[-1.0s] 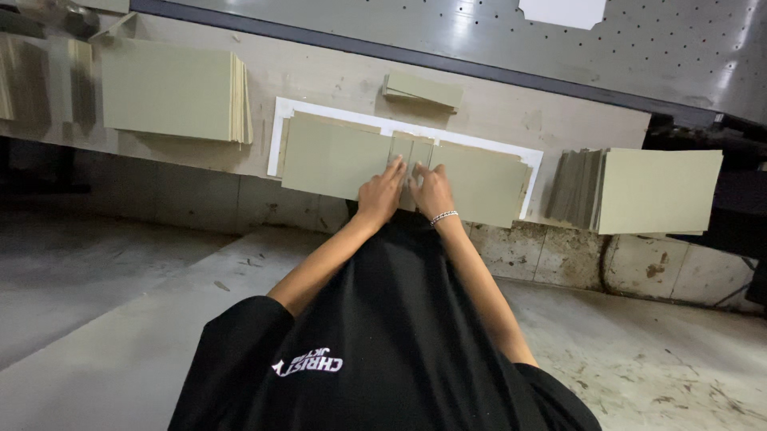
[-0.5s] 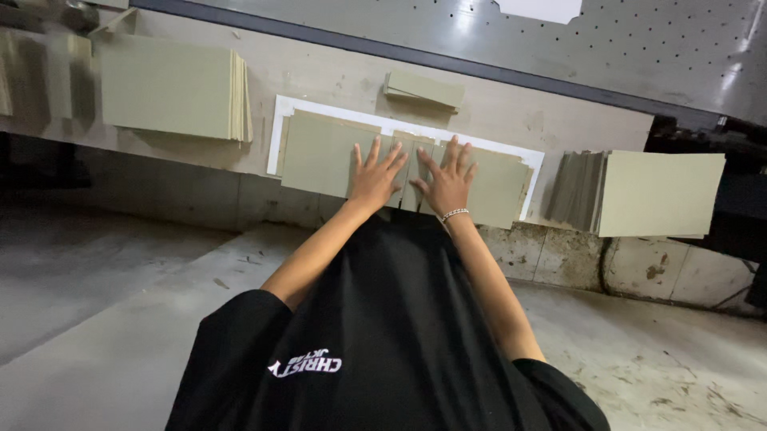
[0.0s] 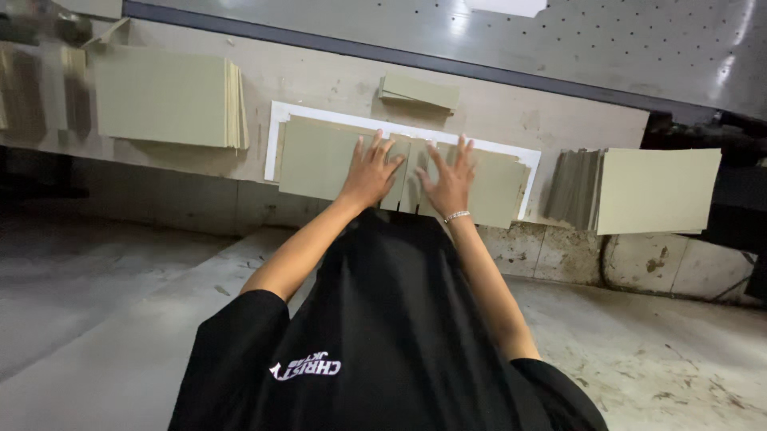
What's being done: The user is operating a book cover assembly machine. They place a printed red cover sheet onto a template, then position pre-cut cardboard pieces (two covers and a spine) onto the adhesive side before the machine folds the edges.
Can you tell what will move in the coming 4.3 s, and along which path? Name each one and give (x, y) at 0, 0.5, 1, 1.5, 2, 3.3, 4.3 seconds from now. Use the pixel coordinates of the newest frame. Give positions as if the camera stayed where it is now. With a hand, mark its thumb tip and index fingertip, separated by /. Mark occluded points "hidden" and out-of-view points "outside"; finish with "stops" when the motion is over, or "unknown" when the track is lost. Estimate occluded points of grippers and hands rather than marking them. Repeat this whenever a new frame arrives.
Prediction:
red cover sheet with white back: (506, 6) (506, 6) outside hidden hidden (483, 181) (467, 178)
left hand: (395, 176)/(403, 156) (373, 172)/(369, 173) (339, 189)/(324, 199) (346, 143)/(337, 147) (334, 44)/(327, 37) (277, 150)/(277, 119) (275, 155)/(275, 125)
right hand: (418, 173)/(427, 147) (482, 133)/(480, 121) (384, 22)/outside outside outside (507, 189)/(519, 174) (512, 187)/(522, 173)

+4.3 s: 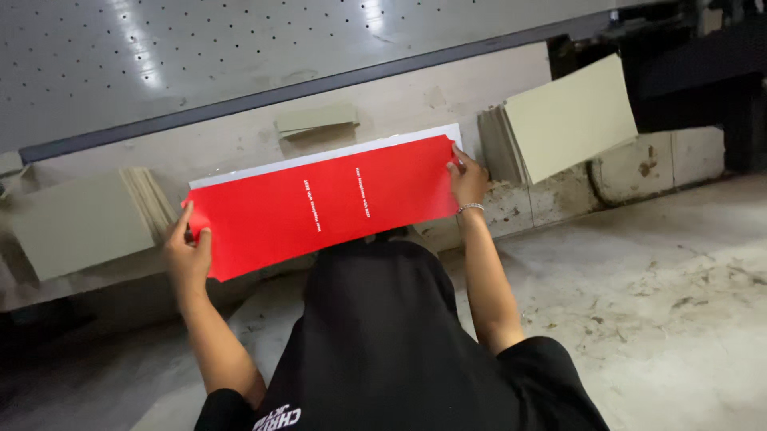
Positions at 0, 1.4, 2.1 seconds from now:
left hand: (203, 230)/(191, 203) (203, 224)/(202, 198) (228, 206)/(207, 191)
right hand: (448, 165)/(451, 148) (446, 165)/(450, 147) (379, 172)/(386, 152)

